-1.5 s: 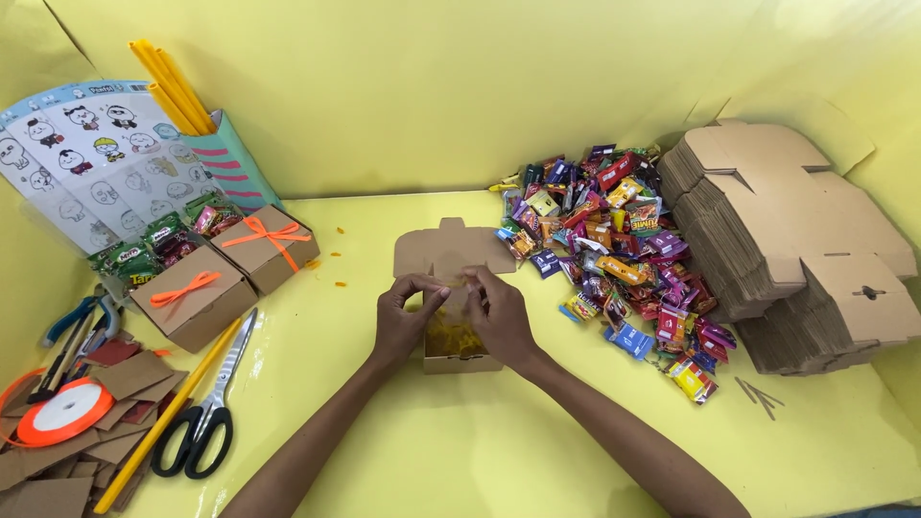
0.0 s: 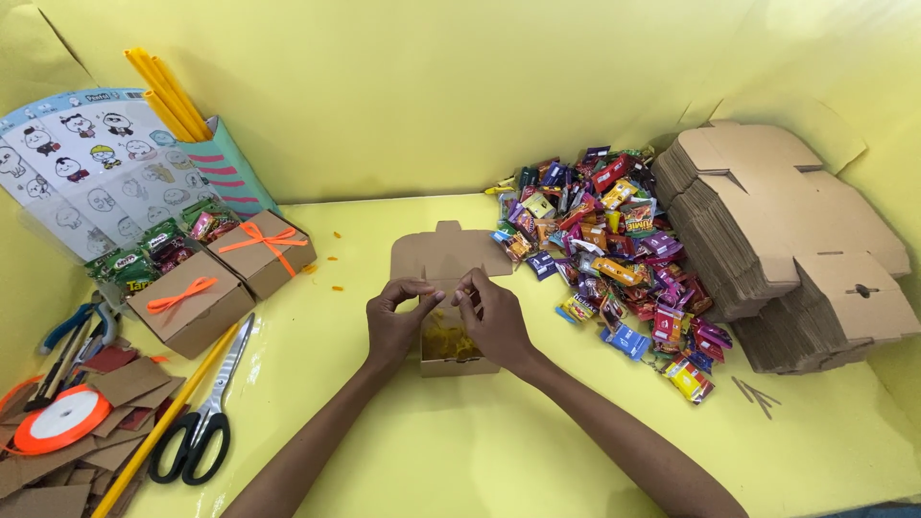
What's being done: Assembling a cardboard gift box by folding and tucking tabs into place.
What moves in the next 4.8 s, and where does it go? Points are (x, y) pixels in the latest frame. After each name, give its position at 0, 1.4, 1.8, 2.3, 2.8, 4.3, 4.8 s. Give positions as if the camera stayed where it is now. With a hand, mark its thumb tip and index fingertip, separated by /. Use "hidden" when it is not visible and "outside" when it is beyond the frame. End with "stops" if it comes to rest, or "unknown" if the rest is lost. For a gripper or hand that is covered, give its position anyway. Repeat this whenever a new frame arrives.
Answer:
right hand: (461, 291)/(460, 297) (455, 295)/(446, 291) (464, 290)/(458, 292) (472, 283)/(459, 277) (451, 296)/(442, 283) (466, 284)/(468, 289) (465, 286)/(468, 290)

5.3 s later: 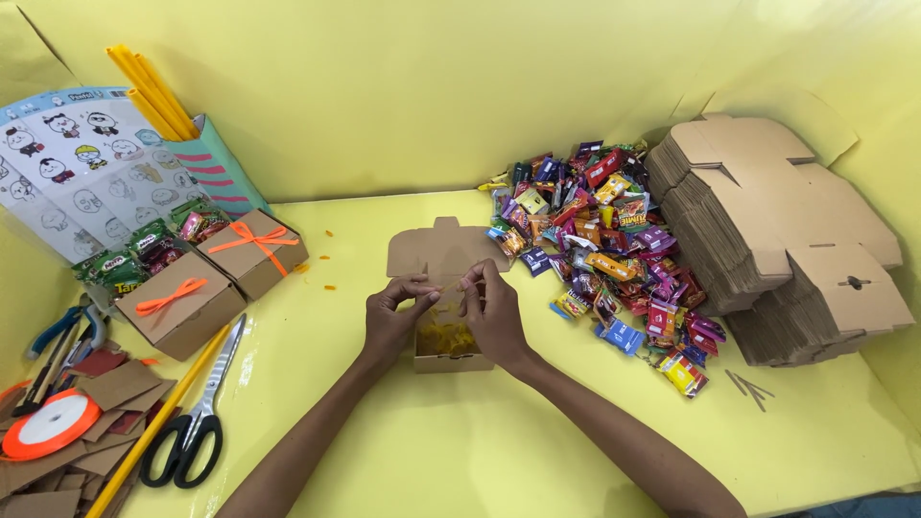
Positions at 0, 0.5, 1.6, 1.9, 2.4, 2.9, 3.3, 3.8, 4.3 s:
right hand: (467, 280)/(467, 287) (462, 289)/(455, 281) (457, 290)/(452, 290) (460, 289)/(457, 289) (461, 289)/(457, 290) (468, 282)/(464, 286) (462, 289)/(458, 282) (450, 294)/(436, 278) (441, 301)/(438, 292)

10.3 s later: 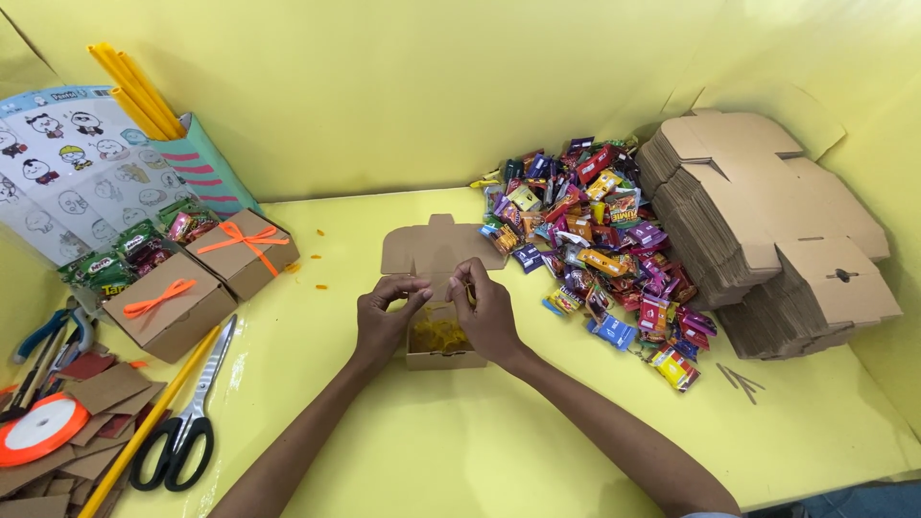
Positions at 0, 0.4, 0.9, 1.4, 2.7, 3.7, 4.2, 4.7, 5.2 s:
right hand: (455, 280)/(454, 286) (456, 284)/(445, 269) (432, 295)/(427, 287) (445, 287)/(441, 288) (453, 282)/(446, 286) (461, 278)/(456, 283) (432, 295)/(427, 285) (452, 281)/(450, 285) (437, 290)/(428, 279)

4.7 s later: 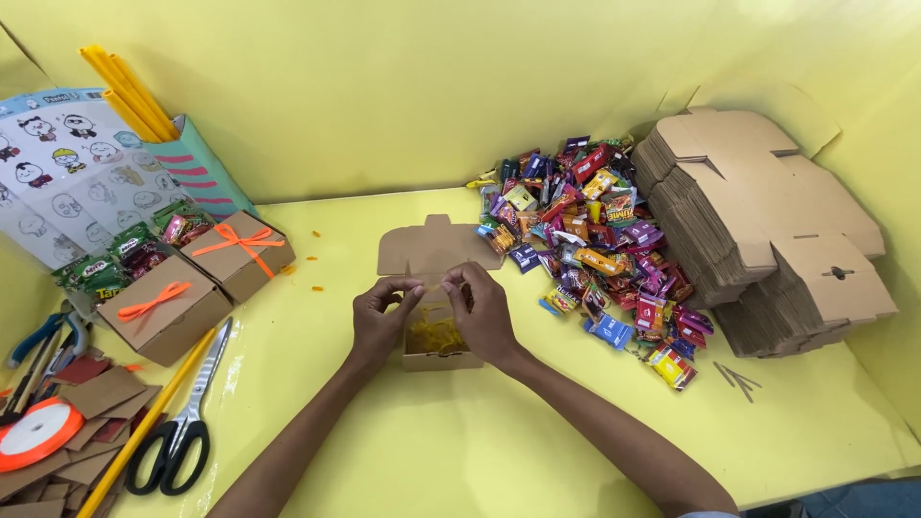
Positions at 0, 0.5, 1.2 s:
right hand: (448, 281)/(446, 286) (433, 290)/(424, 280) (436, 295)/(429, 277)

